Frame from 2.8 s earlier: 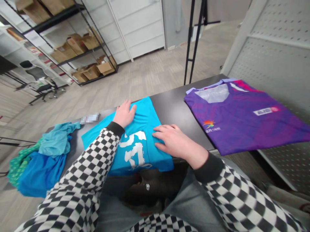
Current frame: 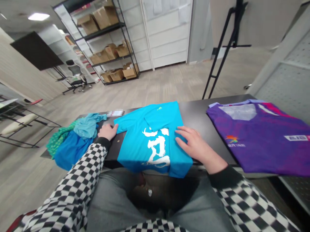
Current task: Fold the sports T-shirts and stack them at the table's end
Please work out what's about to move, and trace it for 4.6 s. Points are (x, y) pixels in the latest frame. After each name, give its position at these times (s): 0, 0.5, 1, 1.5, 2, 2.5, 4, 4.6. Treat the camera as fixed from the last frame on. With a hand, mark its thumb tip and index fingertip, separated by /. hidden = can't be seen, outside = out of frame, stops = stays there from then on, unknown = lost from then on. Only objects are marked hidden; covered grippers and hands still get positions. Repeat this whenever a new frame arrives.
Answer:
turquoise sports T-shirt: (153, 139) (154, 138) (156, 139) (159, 140) (161, 139) (162, 140) (162, 140) (156, 142)
left hand: (117, 124)/(111, 127) (123, 113)/(123, 110) unknown
right hand: (177, 138)/(174, 132) (187, 131)/(183, 126) (190, 133)/(185, 126) (177, 137)/(173, 128) (179, 117)/(178, 115) (176, 114)/(180, 117) (174, 111)/(175, 110) (160, 166)/(158, 162)

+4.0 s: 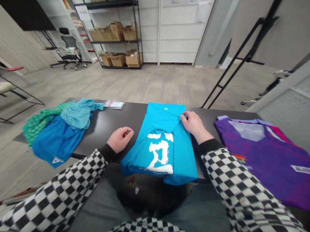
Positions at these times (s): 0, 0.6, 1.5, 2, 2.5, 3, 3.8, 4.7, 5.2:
turquoise sports T-shirt: (162, 143) (161, 148) (161, 153) (163, 152) (163, 153) (163, 152) (165, 146) (168, 146) (166, 144)
left hand: (133, 131)/(133, 135) (120, 165)/(120, 166) (137, 175)/(136, 175) (131, 168)/(131, 173) (140, 172)/(141, 170) (138, 172)/(137, 170) (145, 173)/(139, 176) (176, 122)/(177, 122) (164, 118)/(163, 117)
right hand: (181, 115)/(182, 115) (165, 179)/(162, 172) (139, 178)/(138, 170) (143, 176)/(143, 180) (152, 173)/(150, 164) (157, 175)/(154, 177) (154, 181)/(155, 180) (148, 186)/(151, 184) (149, 188)/(151, 184)

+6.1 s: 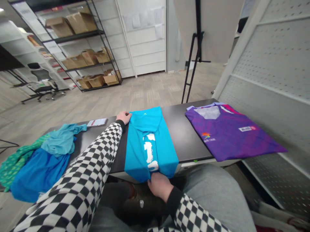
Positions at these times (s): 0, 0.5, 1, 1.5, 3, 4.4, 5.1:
left hand: (131, 115)/(129, 116) (132, 111)/(130, 113) (145, 124)/(142, 115) (157, 125)/(155, 117) (133, 118)/(136, 117) (164, 167)/(164, 174) (162, 172)/(161, 173)
right hand: (150, 180)/(152, 181) (151, 181)/(152, 182) (148, 182)/(150, 182) (146, 183)/(149, 181) (146, 171)/(148, 181) (173, 128)/(171, 127) (173, 130)/(171, 130)

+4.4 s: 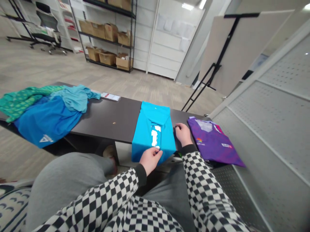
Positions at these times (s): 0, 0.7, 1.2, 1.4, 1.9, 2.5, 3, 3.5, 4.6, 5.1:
turquoise sports T-shirt: (155, 131) (154, 131) (153, 131) (153, 132) (152, 132) (152, 132) (153, 132) (152, 134) (154, 149) (159, 125)
left hand: (163, 151)/(160, 156) (160, 154)/(157, 156) (150, 157)/(148, 160) (143, 164)/(140, 166) (134, 157)/(129, 158) (130, 158)/(129, 160) (135, 163)/(133, 160) (139, 166)/(136, 160) (128, 193)/(133, 177) (146, 124)/(147, 123)
right hand: (177, 126)/(175, 125) (176, 128)/(174, 127) (176, 128)/(173, 128) (177, 127)/(174, 126) (151, 165)/(152, 172) (144, 161)/(146, 165) (153, 171)/(156, 169) (152, 164)/(152, 160) (169, 203)/(166, 181) (179, 132)/(176, 133)

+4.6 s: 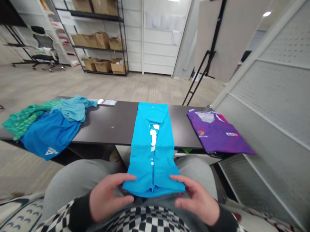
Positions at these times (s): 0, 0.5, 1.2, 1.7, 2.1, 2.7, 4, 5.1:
turquoise sports T-shirt: (153, 148) (154, 123) (154, 121) (154, 123) (154, 123) (155, 123) (153, 120) (154, 157)
left hand: (131, 195)/(135, 178) (140, 124)/(142, 123) (145, 105)/(146, 103) (143, 105)/(143, 102) (143, 104)/(142, 101) (142, 103)/(141, 101) (140, 144)/(142, 131) (132, 128)/(133, 129)
right hand: (173, 201)/(169, 179) (175, 127)/(172, 128) (162, 104)/(164, 106) (164, 104)/(165, 103) (166, 106)/(166, 104) (167, 105)/(166, 103) (165, 145)/(163, 131) (179, 132)/(176, 133)

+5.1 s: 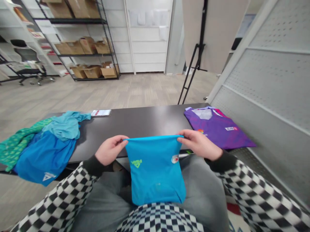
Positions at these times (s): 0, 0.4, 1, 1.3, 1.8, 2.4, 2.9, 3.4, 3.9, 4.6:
turquoise sports T-shirt: (156, 169) (154, 143) (155, 132) (151, 131) (143, 134) (149, 134) (151, 141) (188, 202) (229, 87) (217, 127)
left hand: (129, 140)/(130, 140) (135, 120)/(136, 122) (142, 115)/(144, 111) (137, 123)/(135, 119) (127, 141)/(128, 133) (131, 158)/(134, 143) (131, 160)/(138, 159) (149, 159)/(153, 159) (218, 74)/(207, 84) (210, 142)/(211, 143)
right hand: (178, 138)/(175, 139) (168, 120)/(167, 120) (166, 108)/(166, 105) (176, 122)/(173, 120) (150, 147)/(150, 142) (156, 159)/(155, 148) (177, 156)/(171, 155) (246, 176)/(238, 171) (282, 68)/(284, 68) (249, 144)/(242, 141)

